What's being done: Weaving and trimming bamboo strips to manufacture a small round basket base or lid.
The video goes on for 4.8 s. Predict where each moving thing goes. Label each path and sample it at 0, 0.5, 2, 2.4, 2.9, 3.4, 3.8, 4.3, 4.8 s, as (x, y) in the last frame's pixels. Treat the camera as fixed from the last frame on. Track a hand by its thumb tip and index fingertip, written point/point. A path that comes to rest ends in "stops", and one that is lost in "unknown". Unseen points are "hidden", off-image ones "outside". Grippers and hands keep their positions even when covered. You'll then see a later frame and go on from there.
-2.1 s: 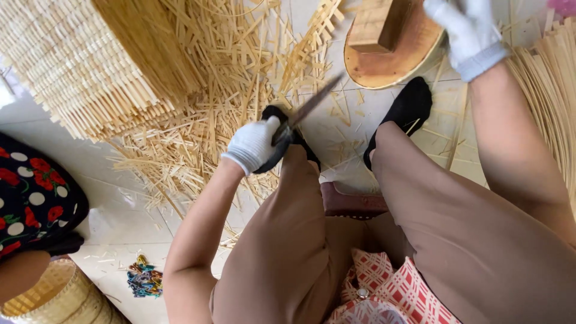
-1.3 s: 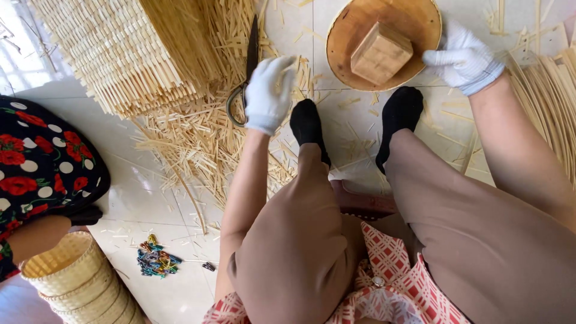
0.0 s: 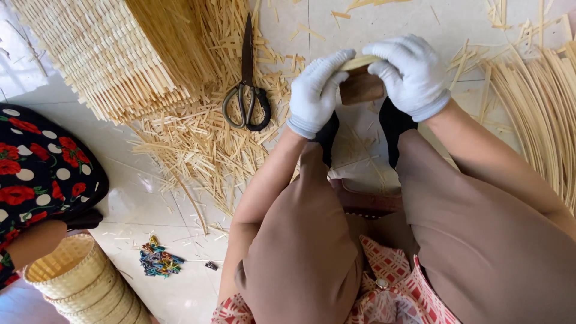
round wooden template with block handle: (362, 76) (358, 71) (347, 64) (247, 3) outside stops
round woven bamboo base: (360, 61) (356, 49) (373, 93) (360, 79) (357, 76) (356, 83) (357, 80) (358, 85) (355, 80)
left hand: (344, 73)/(349, 52) (344, 46)/(345, 48) (362, 76)/(366, 60) (295, 13)/outside (335, 38)/(334, 34) (338, 47)/(335, 41) (340, 40)/(340, 34) (339, 50)/(337, 44) (328, 43)/(329, 36)
right hand: (371, 64)/(372, 51) (363, 43)/(375, 50) (372, 33)/(368, 30) (358, 32)/(359, 27) (368, 21)/(371, 16) (364, 41)/(367, 36) (372, 38)/(380, 31) (357, 41)/(360, 39) (383, 57)/(394, 52)

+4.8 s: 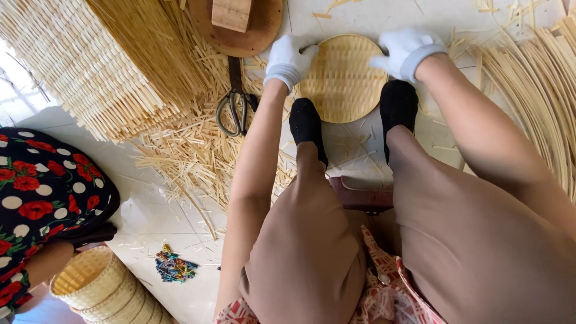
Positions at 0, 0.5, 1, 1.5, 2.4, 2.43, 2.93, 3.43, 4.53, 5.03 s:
round woven bamboo base: (344, 78) (349, 81) (345, 85) (356, 79) (352, 84) (353, 82) (355, 78) (353, 85) stops
thin bamboo rim strip: hidden hidden hidden hidden (387, 41) (381, 40) (353, 36) (354, 42) (396, 57) (395, 54)
left hand: (312, 45)/(313, 37) (326, 47)/(321, 43) (324, 53)/(321, 45) (321, 69)/(315, 59) (315, 69)/(311, 65) (315, 69)/(310, 64) (315, 70)/(318, 47) (326, 59)/(323, 55) (330, 61)/(327, 56) (330, 60)/(328, 51)
right hand: (370, 51)/(381, 45) (350, 36)/(354, 27) (343, 41)/(347, 38) (419, 46)/(429, 33) (409, 44)/(403, 43) (400, 41)/(395, 42) (363, 32)/(361, 33) (356, 44)/(366, 39) unknown

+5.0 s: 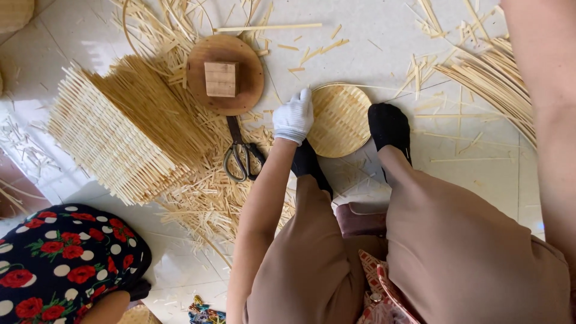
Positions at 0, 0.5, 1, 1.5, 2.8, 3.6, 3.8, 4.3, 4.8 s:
round woven bamboo base: (337, 121) (336, 116) (330, 120) (339, 90) (334, 111) (333, 104) (330, 106) (334, 104) (331, 100)
thin bamboo rim strip: (364, 86) (356, 80) (314, 86) (318, 59) (320, 79) (313, 73) (315, 76) (318, 70) (314, 66)
small yellow clip: hidden (344, 46) (319, 68) (300, 86) (316, 147) (357, 137) (358, 136) (357, 135) (372, 91)
left hand: (308, 101)/(306, 94) (306, 98)/(305, 92) (307, 99)/(304, 93) (302, 105)/(296, 106) (307, 102)/(300, 95) (295, 114)/(290, 109) (297, 124)/(289, 91) (299, 101)/(297, 80) (293, 103)/(290, 97)

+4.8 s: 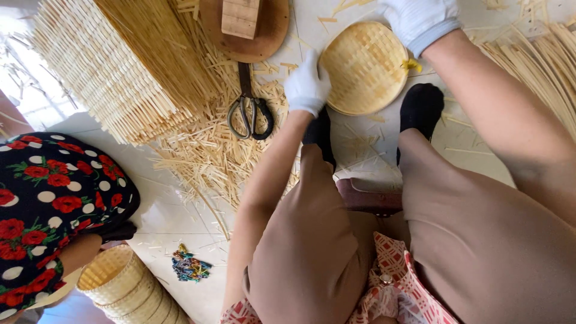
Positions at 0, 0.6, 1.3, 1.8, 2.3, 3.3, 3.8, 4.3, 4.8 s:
round woven bamboo base: (364, 68) (368, 75) (365, 73) (363, 85) (364, 94) (363, 95) (360, 95) (369, 95) outside
thin bamboo rim strip: (353, 24) (357, 32) (359, 27) (364, 40) (348, 55) (353, 55) (353, 56) (356, 58) hidden
small yellow clip: (411, 65) hidden hidden hidden hidden hidden (366, 60) (362, 65) hidden
left hand: (321, 65)/(318, 57) (326, 84)/(332, 46) (351, 31)/(351, 23) (335, 59)/(339, 47) (334, 75)/(329, 69) (337, 67)/(331, 69) (339, 67)/(331, 70) (346, 63)/(347, 57) (317, 60)/(316, 45)
right hand: (385, 7)/(392, 6) (388, 33)/(390, 27) (387, 35)/(385, 26) (383, 38)/(384, 33) (359, 57)/(369, 53) (368, 57)/(374, 56) (361, 66)/(370, 56) (369, 55)/(365, 51) outside

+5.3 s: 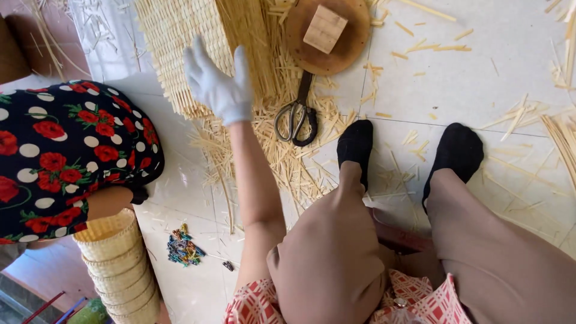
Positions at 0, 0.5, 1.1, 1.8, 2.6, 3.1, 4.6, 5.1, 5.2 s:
round wooden template with block handle: (327, 31) (327, 31) (330, 24) (399, 111) (406, 114) (430, 90) hidden hidden hidden
square woven bamboo mat: (184, 47) (138, 44) (481, 68) (409, 111) (410, 110) (502, 98) (412, 101) (416, 98) (415, 96)
left hand: (241, 52)/(202, 38) (168, 87)/(166, 79) (355, 78)/(343, 41) (401, 127)/(402, 83) (411, 134)/(417, 96) (339, 85)/(330, 61) (378, 139)/(414, 101) (382, 145)/(420, 104) (382, 141)/(419, 105)

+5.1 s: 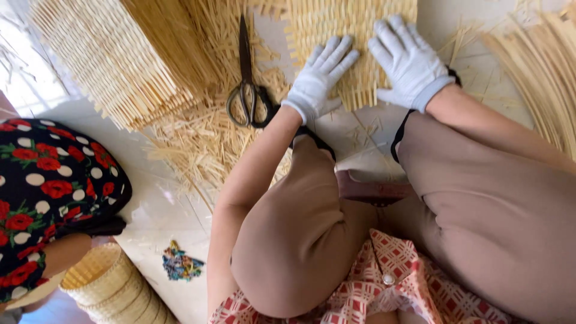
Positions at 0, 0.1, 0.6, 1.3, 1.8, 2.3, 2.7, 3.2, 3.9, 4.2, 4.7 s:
square woven bamboo mat: (353, 43) (352, 41) (355, 50) (351, 36) (347, 31) (346, 30) (342, 30) (346, 43) (342, 35) (349, 34) (348, 39)
left hand: (337, 101)/(357, 46) (336, 97)/(357, 48) (337, 78)/(350, 50) (333, 41)/outside (337, 48)/(347, 26) (359, 97)/(353, 45) (357, 88)/(352, 42) (358, 89)/(352, 44) (358, 93)/(355, 43) (325, 52)/(333, 40) (322, 58)/(301, 54)
right hand: (378, 91)/(374, 34) (378, 91)/(374, 35) (376, 62)/(369, 24) (371, 60)/outside (374, 58)/(366, 15) (359, 88)/(364, 37) (356, 97)/(358, 27) (320, 23)/(335, 13) (335, 30)/outside (381, 28)/(410, 9) (384, 29)/(401, 11)

